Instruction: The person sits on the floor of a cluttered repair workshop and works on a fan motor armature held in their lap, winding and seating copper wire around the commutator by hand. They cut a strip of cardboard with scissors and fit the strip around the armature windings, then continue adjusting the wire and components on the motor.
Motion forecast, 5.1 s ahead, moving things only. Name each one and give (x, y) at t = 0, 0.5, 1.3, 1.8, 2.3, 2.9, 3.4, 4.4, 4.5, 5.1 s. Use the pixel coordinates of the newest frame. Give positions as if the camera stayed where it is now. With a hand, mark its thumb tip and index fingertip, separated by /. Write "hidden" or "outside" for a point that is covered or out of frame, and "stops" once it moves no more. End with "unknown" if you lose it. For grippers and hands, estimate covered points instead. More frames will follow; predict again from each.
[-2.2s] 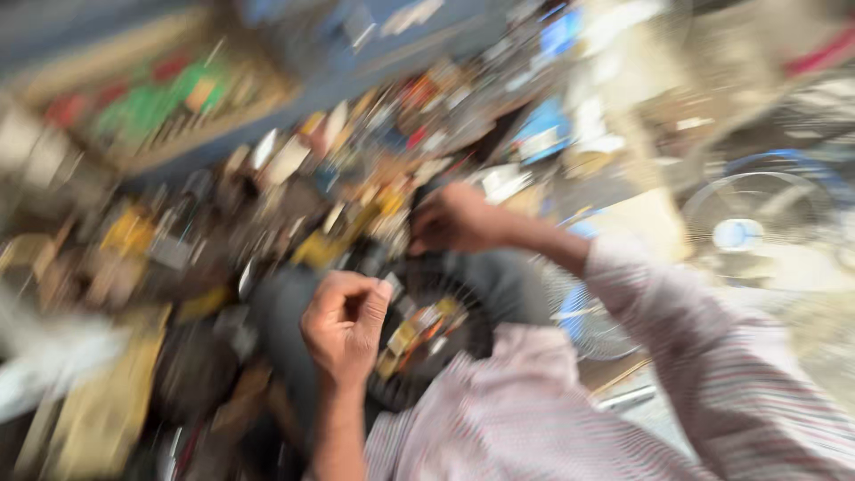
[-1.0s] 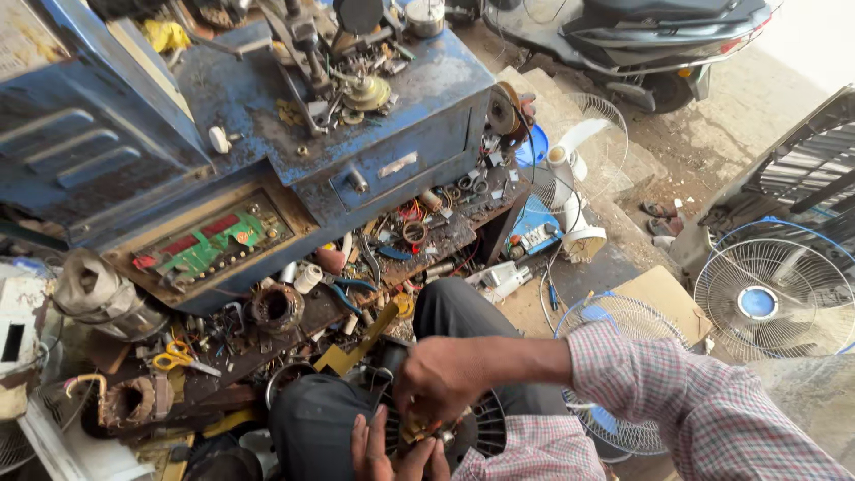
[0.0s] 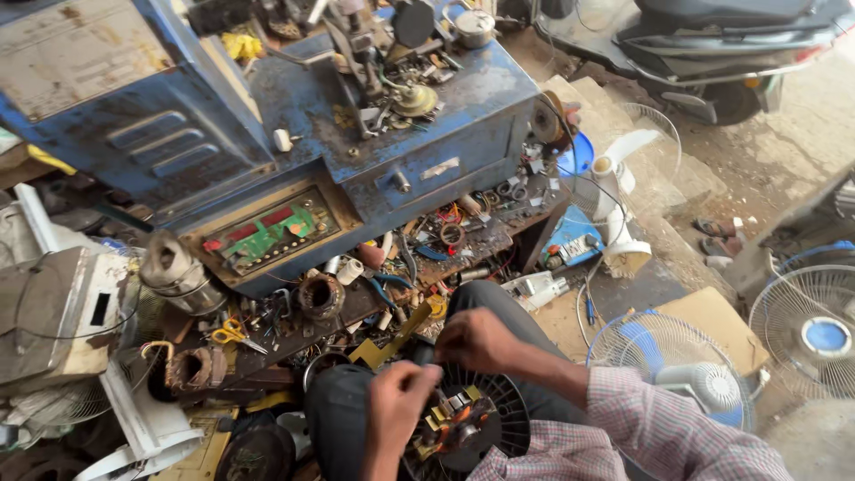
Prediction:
fan motor armature with copper windings: (452, 422) (450, 420) (460, 412) (466, 412) (451, 425) (447, 420) (457, 423) (460, 424) (459, 428) (449, 419)
left hand: (440, 369)/(432, 377) (455, 393)/(454, 389) (450, 432)/(437, 425) (448, 408)/(442, 410) (447, 384)/(445, 385) (459, 443)/(454, 439) (466, 389)/(451, 391) (463, 374)/(451, 378) (462, 394)/(450, 392) (430, 387)/(420, 394)
right hand: (437, 357)/(436, 349) (492, 427)/(504, 419) (444, 365)/(443, 366) (441, 363)/(437, 357) (499, 407)/(482, 396) (435, 395)/(432, 387) (464, 336)/(465, 321) (489, 341)/(490, 341) (507, 407)/(492, 399) (451, 347)/(448, 340)

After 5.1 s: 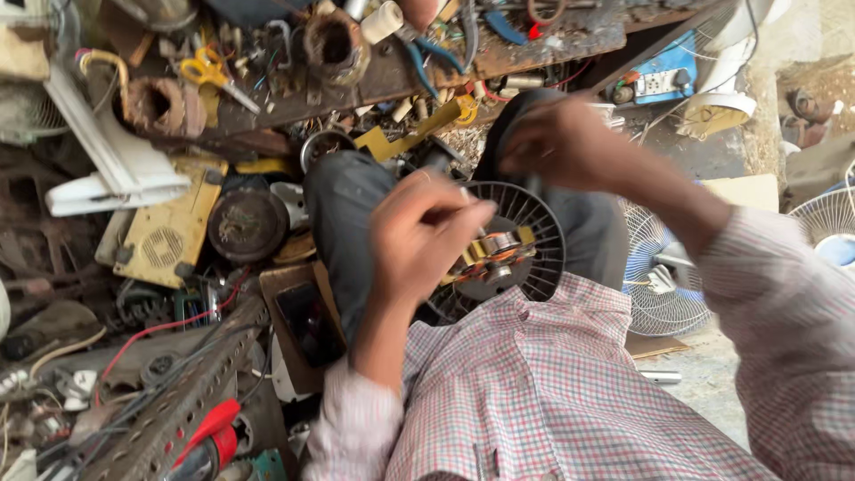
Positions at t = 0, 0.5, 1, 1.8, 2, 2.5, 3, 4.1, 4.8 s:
left hand: (479, 212)/(462, 216) (507, 282)/(502, 273) (502, 212)/(490, 205) (507, 209)/(489, 202) (478, 225)/(473, 218) (487, 222)/(468, 224) (503, 287)/(513, 270) (518, 284)/(524, 262) (481, 286)/(454, 230)
right hand: (505, 167)/(502, 156) (527, 291)/(527, 285) (548, 196)/(549, 188) (543, 192)/(539, 184) (543, 330)/(557, 323) (522, 171)/(522, 165) (529, 286)/(533, 275) (531, 313)/(506, 294) (510, 186)/(512, 180)

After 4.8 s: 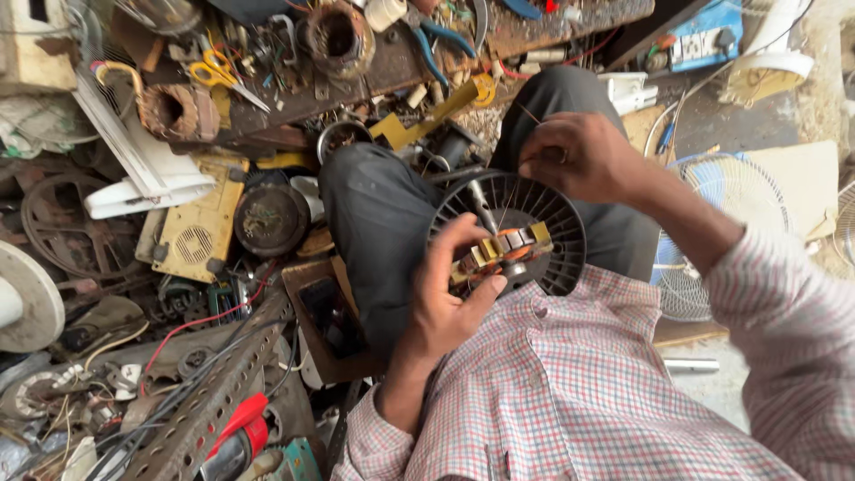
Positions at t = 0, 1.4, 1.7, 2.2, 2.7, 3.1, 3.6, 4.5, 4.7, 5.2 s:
fan motor armature with copper windings: (505, 250) (498, 247) (496, 258) (489, 261) (514, 269) (501, 246) (511, 241) (504, 243) (499, 243) (505, 250)
thin copper wire strand: (518, 180) hidden hidden hidden hidden (500, 159) (500, 159) hidden hidden (512, 156)
left hand: (499, 282)/(469, 225) (489, 231)/(478, 206) (488, 229)/(479, 223) (475, 234)/(467, 229) (494, 286)/(471, 237) (489, 272)/(453, 217) (499, 262)/(489, 228) (504, 264)/(491, 251) (499, 253)/(489, 255) (463, 195)/(464, 191)
right hand: (529, 173)/(532, 165) (527, 191)/(480, 201) (514, 208)/(476, 214) (520, 221)/(481, 222) (562, 233)/(513, 226) (537, 252)/(515, 218) (523, 260)/(518, 225) (521, 263)/(508, 236) (531, 228)/(507, 209) (523, 151)/(526, 140)

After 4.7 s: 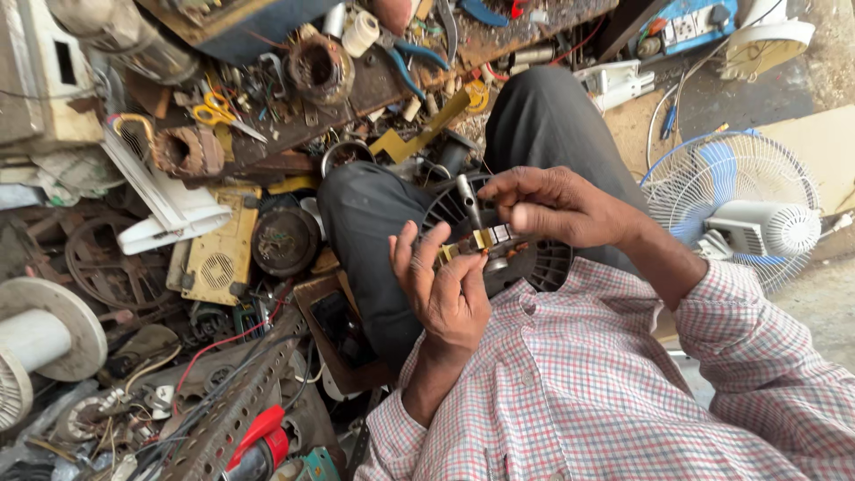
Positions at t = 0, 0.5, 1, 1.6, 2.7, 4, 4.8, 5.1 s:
yellow printed cardboard strip: (418, 131) (418, 131) (418, 131) (418, 131) hidden hidden hidden (396, 187)
thin copper wire strand: hidden (490, 158) hidden hidden hidden (514, 141) stops
left hand: (484, 254)/(474, 256) (444, 201)/(446, 197) (510, 270)/(520, 253) (431, 213)/(439, 214) (370, 284)/(374, 281) (481, 109)/(483, 108) (426, 160)/(431, 162) (291, 225)/(288, 215)
right hand: (512, 226)/(489, 210) (503, 152)/(503, 141) (497, 224)/(459, 208) (495, 189)/(465, 158) (565, 154)/(559, 124) (559, 165)/(583, 126) (560, 139)/(582, 102) (603, 138)/(638, 97)

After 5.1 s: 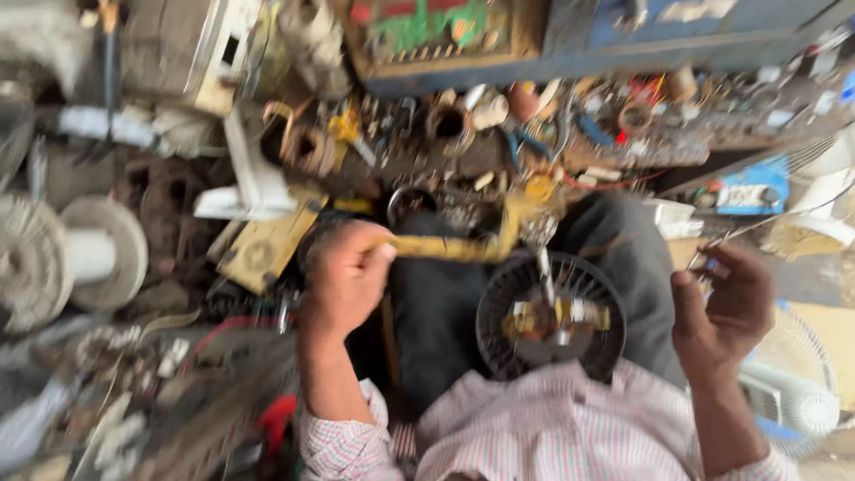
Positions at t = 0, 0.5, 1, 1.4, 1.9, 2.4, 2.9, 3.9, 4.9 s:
yellow printed cardboard strip: (468, 246) (528, 270) (451, 281) (330, 297) (250, 335) (317, 307) (339, 293) (378, 269) (380, 250)
left hand: (390, 247)/(392, 238) (414, 397)/(412, 362) (434, 281)/(426, 249) (334, 315)/(322, 295) (254, 340)/(228, 325) (321, 351)/(321, 325) (435, 327)/(441, 330) (427, 300)/(391, 266) (423, 265)/(393, 231)
right hand: (684, 271)/(724, 249) (567, 242)/(541, 230) (492, 316)/(482, 298) (500, 341)/(494, 319) (632, 372)/(633, 349) (638, 366)/(630, 337) (650, 367)/(647, 341) (602, 359)/(618, 329) (745, 72)/(749, 67)

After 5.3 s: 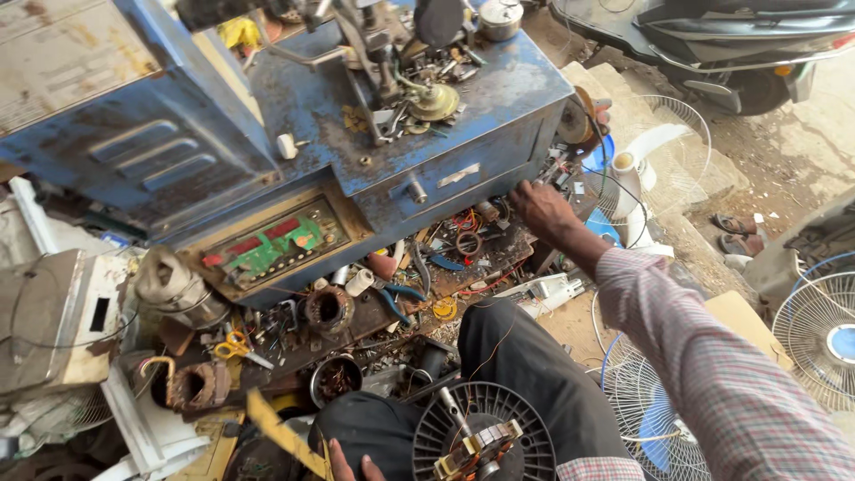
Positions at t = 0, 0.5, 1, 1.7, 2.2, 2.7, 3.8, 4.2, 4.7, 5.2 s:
yellow printed cardboard strip: (287, 438) (280, 439) (270, 450) outside outside outside (316, 479) (318, 477) (331, 472) (336, 476)
dark-handled scissors: hidden (563, 259) (558, 363) (616, 430) outside outside outside outside outside outside
left hand: (360, 430)/(317, 413) (359, 427)/(310, 408) (332, 451)/(312, 428) outside outside outside outside/(296, 474) outside/(306, 476) outside/(327, 464) outside/(298, 467)
right hand: (503, 204)/(506, 189) (567, 283)/(565, 265) (553, 397)/(557, 385) outside/(587, 415) outside outside outside outside outside outside

